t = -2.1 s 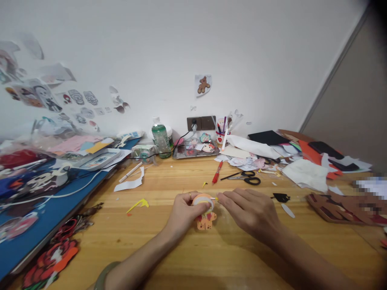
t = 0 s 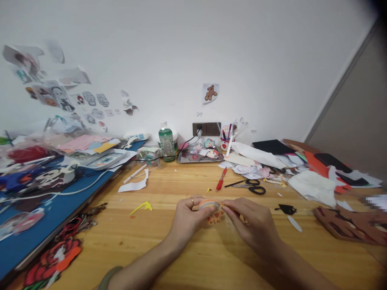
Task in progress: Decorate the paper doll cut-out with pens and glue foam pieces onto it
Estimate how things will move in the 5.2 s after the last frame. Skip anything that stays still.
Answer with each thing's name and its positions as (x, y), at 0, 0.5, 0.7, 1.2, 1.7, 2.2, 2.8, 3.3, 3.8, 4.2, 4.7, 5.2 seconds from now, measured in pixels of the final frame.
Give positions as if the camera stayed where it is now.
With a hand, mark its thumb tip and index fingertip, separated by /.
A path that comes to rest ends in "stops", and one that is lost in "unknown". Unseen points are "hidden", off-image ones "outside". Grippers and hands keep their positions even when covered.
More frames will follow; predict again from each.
orange paper doll cut-out: (212, 212) (212, 213) (213, 214) (214, 218) (213, 217) (213, 216) (214, 225) (217, 227) (215, 226) (214, 227) (215, 228) (216, 221)
yellow tweezers: (226, 205) (226, 204) (226, 205) (225, 206) (227, 207) (223, 202) (226, 201) (227, 207) (226, 204) (224, 203) (228, 205) (233, 209)
left hand: (217, 207)/(217, 205) (217, 207)/(217, 206) (217, 208)/(217, 207) (218, 209)/(218, 207) (218, 210)/(219, 209) (217, 208)/(217, 207) (220, 213)/(219, 213) (229, 219)/(224, 217) (228, 216)/(223, 216) (228, 219)/(224, 214) (226, 219)/(222, 212) (223, 215)/(219, 211)
right hand: (228, 209)/(221, 205) (228, 208)/(221, 205) (227, 209)/(220, 206) (227, 209)/(222, 207) (226, 206)/(225, 215) (228, 206)/(224, 202) (230, 203)/(226, 205) (218, 210)/(218, 211) (221, 205)/(220, 212) (219, 206)/(220, 213) (221, 206)/(219, 211) (225, 208)/(224, 212)

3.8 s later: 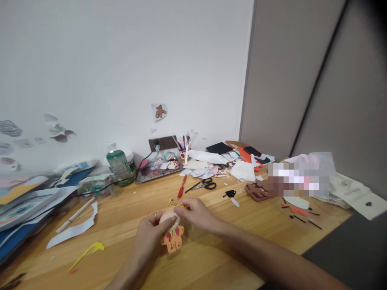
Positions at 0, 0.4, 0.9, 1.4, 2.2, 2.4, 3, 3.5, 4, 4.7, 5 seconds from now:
orange paper doll cut-out: (172, 230) (171, 232) (172, 231) (171, 225) (165, 225) (165, 225) (168, 226) (168, 227) (164, 222) (168, 221) (170, 222)
yellow tweezers: (181, 206) (179, 206) (182, 206) (184, 208) (178, 207) (178, 206) (176, 206) (175, 207) (184, 199) (173, 207) (172, 206)
left hand: (180, 215)/(178, 217) (179, 218)/(178, 216) (178, 218)/(177, 214) (175, 216)/(173, 214) (167, 212)/(167, 209) (167, 212)/(168, 209) (170, 215)/(167, 215) (169, 216)/(167, 215) (166, 212)/(163, 212) (167, 214)/(162, 214) (168, 214)/(163, 217)
right hand: (177, 209)/(177, 216) (175, 210)/(177, 216) (175, 209)/(176, 214) (178, 209)/(178, 214) (181, 208)/(177, 205) (180, 208)/(176, 204) (181, 206)/(175, 203) (184, 207)/(176, 206) (184, 200)/(178, 195) (181, 210)/(173, 205) (182, 210)/(173, 206)

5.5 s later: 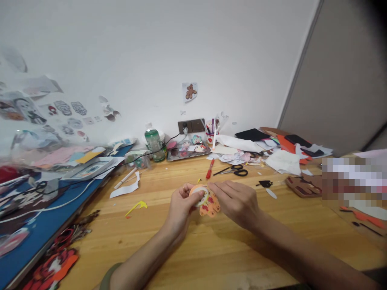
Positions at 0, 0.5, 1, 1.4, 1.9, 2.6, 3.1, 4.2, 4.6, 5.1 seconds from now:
orange paper doll cut-out: (206, 201) (199, 199) (195, 201) (195, 202) (197, 201) (200, 196) (201, 196) (203, 199) stops
yellow tweezers: (209, 186) (217, 183) (210, 188) (210, 189) (222, 190) (221, 188) (221, 188) (220, 189) (218, 188) (219, 179)
right hand: (218, 190)/(210, 185) (217, 184)/(212, 178) (219, 188)/(211, 188) (218, 189)/(212, 190) (214, 190)/(211, 191) (212, 188)/(209, 189) (212, 189)/(209, 188) (212, 189)/(209, 189) (214, 189)/(210, 189) (217, 181)/(215, 183)

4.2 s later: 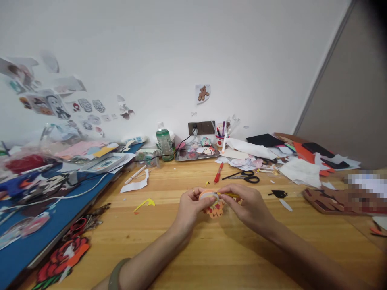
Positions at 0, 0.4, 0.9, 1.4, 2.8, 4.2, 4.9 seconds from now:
yellow tweezers: (231, 195) (229, 194) (231, 185) (222, 191) (224, 194) (230, 195) (233, 191)
right hand: (223, 195)/(219, 194) (225, 194)/(221, 194) (229, 187)/(226, 188) (227, 192)/(221, 191) (224, 196)/(219, 194) (222, 195)/(220, 195) (227, 192)/(224, 193)

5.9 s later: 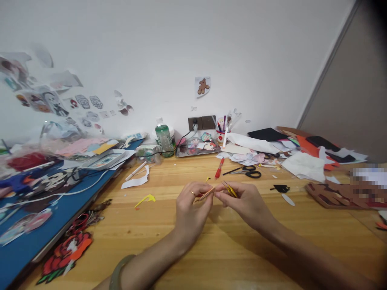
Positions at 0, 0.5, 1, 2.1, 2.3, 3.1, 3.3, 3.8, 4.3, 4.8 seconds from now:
orange paper doll cut-out: (207, 194) (213, 197) (214, 199) (210, 198) (210, 199) (209, 197) (213, 198) (218, 201) (215, 198) (213, 197)
yellow tweezers: (230, 190) (229, 188) (227, 187) (232, 192) (238, 184) (226, 187) (222, 186) (221, 184) (224, 182) (228, 183)
left hand: (212, 195)/(213, 193) (211, 200)/(219, 194) (210, 202)/(219, 197) (212, 198)/(216, 197) (214, 192)/(212, 193) (212, 188)/(210, 186) (214, 190)/(209, 188) (218, 194)/(211, 193) (214, 190)/(207, 188) (209, 187)/(212, 183)
right hand: (218, 192)/(216, 195) (218, 192)/(221, 204) (218, 196)/(222, 201) (223, 200)/(223, 203) (225, 188)/(228, 194) (225, 188)/(218, 183) (226, 188)/(220, 183) (229, 189)/(221, 183) (227, 186)/(219, 178) (228, 182)/(223, 188)

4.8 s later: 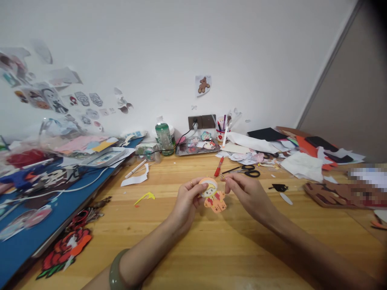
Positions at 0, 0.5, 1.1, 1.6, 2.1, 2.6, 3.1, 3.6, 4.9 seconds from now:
orange paper doll cut-out: (212, 195) (213, 201) (214, 192) (214, 188) (211, 185) (213, 186) stops
yellow tweezers: (227, 181) (231, 181) (230, 182) (232, 180) (232, 183) (233, 184) (233, 184) (238, 179) (236, 184)
left hand: (209, 185)/(211, 181) (208, 185)/(211, 176) (215, 195)/(208, 170) (211, 186)/(210, 184) (209, 184)/(207, 185) (213, 187)/(209, 185) (214, 188)/(210, 187) stops
right hand: (227, 180)/(222, 186) (222, 182)/(224, 192) (220, 185)/(220, 189) (221, 181)/(221, 183) (226, 182)/(224, 179) (226, 182)/(222, 180) (227, 182)/(222, 181) (229, 177)/(226, 179) (228, 181)/(224, 181)

